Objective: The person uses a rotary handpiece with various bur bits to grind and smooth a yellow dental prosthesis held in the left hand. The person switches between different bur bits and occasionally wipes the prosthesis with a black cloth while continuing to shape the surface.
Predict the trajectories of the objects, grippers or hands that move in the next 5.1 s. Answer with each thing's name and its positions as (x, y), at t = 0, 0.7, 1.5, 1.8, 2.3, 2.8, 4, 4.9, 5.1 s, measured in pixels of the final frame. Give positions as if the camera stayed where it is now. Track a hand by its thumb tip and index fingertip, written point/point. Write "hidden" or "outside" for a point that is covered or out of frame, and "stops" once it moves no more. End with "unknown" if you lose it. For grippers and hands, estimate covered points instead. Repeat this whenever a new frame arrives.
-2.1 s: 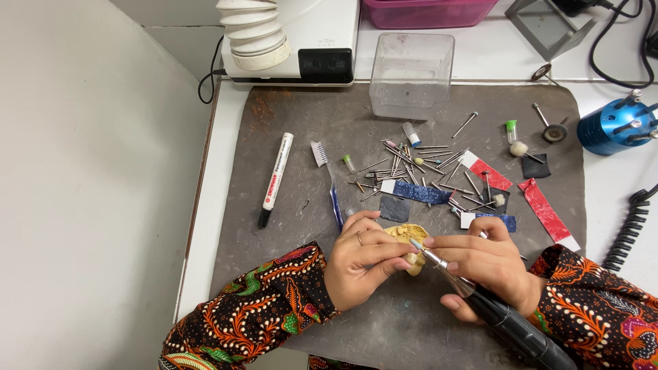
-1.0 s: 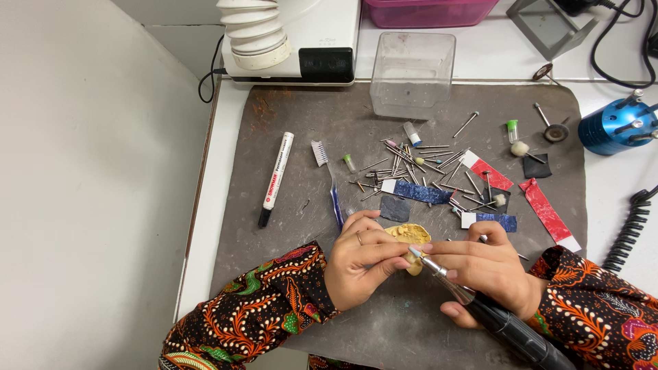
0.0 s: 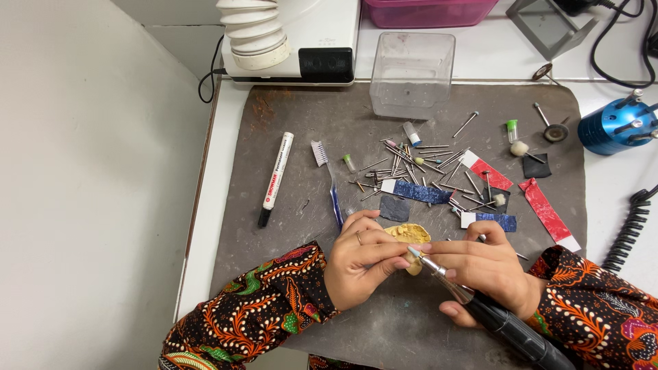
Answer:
black rotary handpiece: (490, 313) (490, 315) (490, 306) (500, 300) (449, 301) stops
small ivory tooth prosthesis: (410, 257) (409, 256) (412, 259) (407, 244) (394, 223) (384, 209) (396, 221) (396, 222) (401, 226)
black square of articulating paper: (395, 208) (395, 208) (395, 208) (395, 208) (395, 208) (395, 208) (405, 211) (415, 229) (416, 233)
blue articulating paper strip with white tab: (416, 191) (416, 191) (416, 191) (416, 191) (416, 191) (419, 196) (440, 196) (443, 189) (443, 189)
left hand: (407, 266)/(410, 250) (406, 267)/(414, 250) (407, 269)/(414, 251) (404, 253)/(407, 237) (392, 228)/(389, 217) (385, 216)/(380, 208) (393, 229)/(390, 219) (393, 229)/(393, 213) (396, 237)/(401, 216)
right hand: (441, 302)/(443, 273) (438, 305)/(446, 279) (444, 296)/(455, 269) (450, 281)/(466, 249) (452, 243)/(432, 237) (453, 234)/(440, 223) (472, 233)/(444, 226) (450, 256)/(431, 234) (451, 263)/(437, 250)

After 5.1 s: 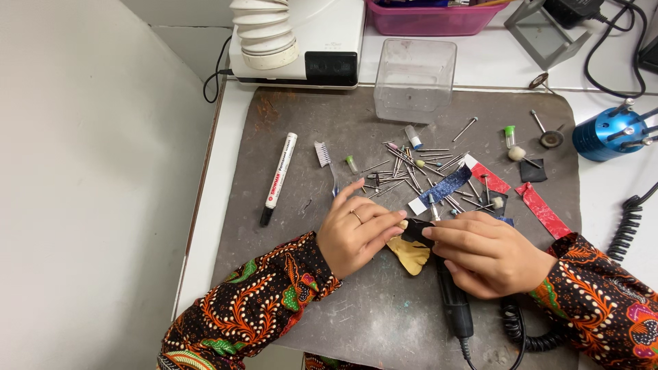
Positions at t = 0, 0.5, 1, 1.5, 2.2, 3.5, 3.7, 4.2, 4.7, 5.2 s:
yellow dental cast: (410, 253) (410, 253) (410, 253) (410, 253) (416, 255) (414, 256) (414, 257) (415, 236) (423, 250) (424, 253)
small ivory tooth prosthesis: (403, 223) (395, 229) (394, 232) hidden hidden (402, 229) (402, 234) (403, 248) (405, 262) (409, 268)
black square of articulating paper: (416, 231) (418, 234) (410, 233) (409, 233) (406, 237) (411, 242) (411, 242) (414, 261) (420, 272) (423, 280)
left hand: (398, 233)/(403, 213) (394, 234)/(388, 226) (395, 239)/(389, 227) (394, 238)/(388, 230) (392, 242)/(389, 232) (395, 238)/(393, 231) (396, 239)/(396, 230) (402, 249)/(404, 222) (403, 268)/(414, 234) (409, 272)/(418, 239)
right hand: (450, 260)/(438, 247) (444, 262)/(436, 252) (431, 261)/(428, 250) (431, 260)/(423, 248) (430, 241)/(423, 225) (423, 242)/(426, 231) (423, 242)/(426, 232) (428, 246)/(432, 242) (436, 254)/(423, 229) (435, 262)/(431, 237)

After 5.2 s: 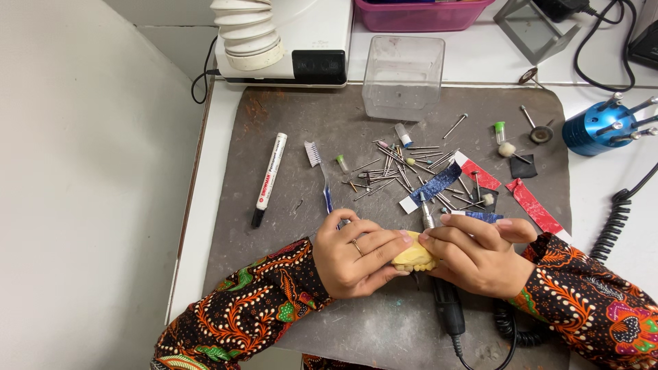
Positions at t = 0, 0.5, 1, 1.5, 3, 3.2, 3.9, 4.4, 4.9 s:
yellow dental cast: (413, 254) (414, 256) (414, 256) (414, 262) (423, 272) (423, 273) (408, 268) (414, 252) (415, 258)
small ivory tooth prosthesis: (401, 267) (402, 269) (402, 269) (404, 272) hidden hidden hidden (411, 256) (401, 264)
black square of articulating paper: (415, 279) (415, 282) (415, 282) (418, 287) (440, 251) (441, 251) (430, 269) (421, 273) (412, 281)
left hand: (401, 271)/(408, 238) (404, 273)/(409, 241) (404, 275)/(410, 240) (409, 282)/(401, 246) (400, 259)/(393, 245) (399, 260)/(393, 245) (403, 265)/(396, 239) (405, 272)/(398, 236) (407, 276)/(404, 240)
right hand: (428, 260)/(423, 236) (426, 263)/(426, 239) (428, 261)/(426, 238) (426, 270)/(424, 239) (430, 263)/(422, 265) (431, 265)/(421, 263) (428, 267)/(425, 252) (430, 263)/(427, 243) (427, 266)/(428, 242)

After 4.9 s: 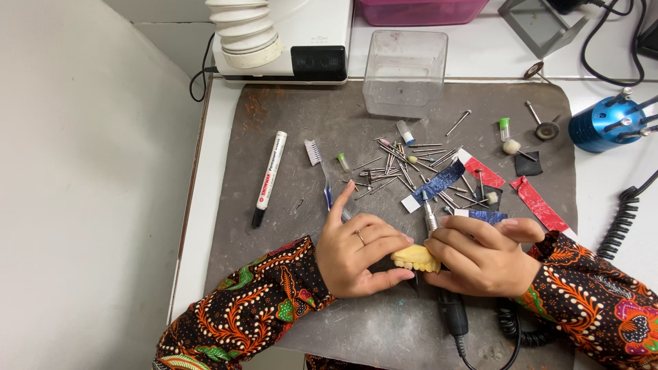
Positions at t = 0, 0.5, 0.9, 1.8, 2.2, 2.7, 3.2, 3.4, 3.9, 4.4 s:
yellow dental cast: (416, 259) (417, 259) (411, 255) (400, 286) stops
left hand: (409, 277)/(406, 240) (408, 276)/(409, 242) (406, 270)/(404, 239) (406, 268)/(404, 245) (395, 255)/(400, 244) (399, 260)/(403, 250) stops
right hand: (430, 266)/(430, 242) (430, 267)/(432, 243) (430, 261)/(424, 249) (433, 262)/(416, 261) (425, 259)/(418, 254) (429, 265)/(416, 263) stops

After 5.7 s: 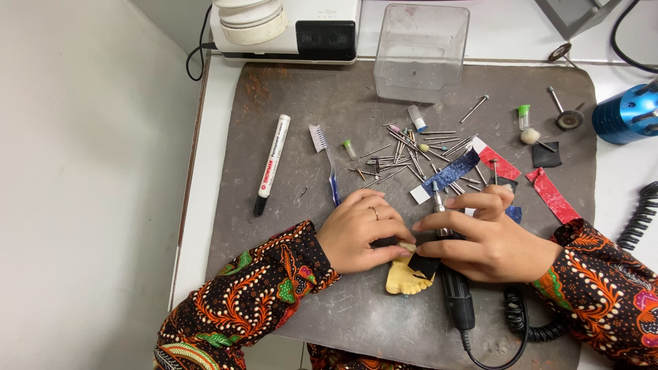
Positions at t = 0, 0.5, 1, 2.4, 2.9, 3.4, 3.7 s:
yellow dental cast: (407, 279) (407, 279) (407, 279) (408, 283) (419, 255) (419, 257) (416, 260)
black square of articulating paper: (424, 264) (423, 264) (422, 265) (419, 264) (414, 274) stops
left hand: (406, 258)/(405, 244) (406, 260)/(409, 248) (407, 260)/(409, 249) (400, 262)/(402, 237) (397, 246)/(410, 234) (400, 267)/(413, 240) (406, 272)/(417, 239)
right hand: (443, 256)/(424, 253) (443, 256)/(425, 253) (442, 257)/(424, 251) (436, 271)/(438, 252) (431, 268)/(425, 239) stops

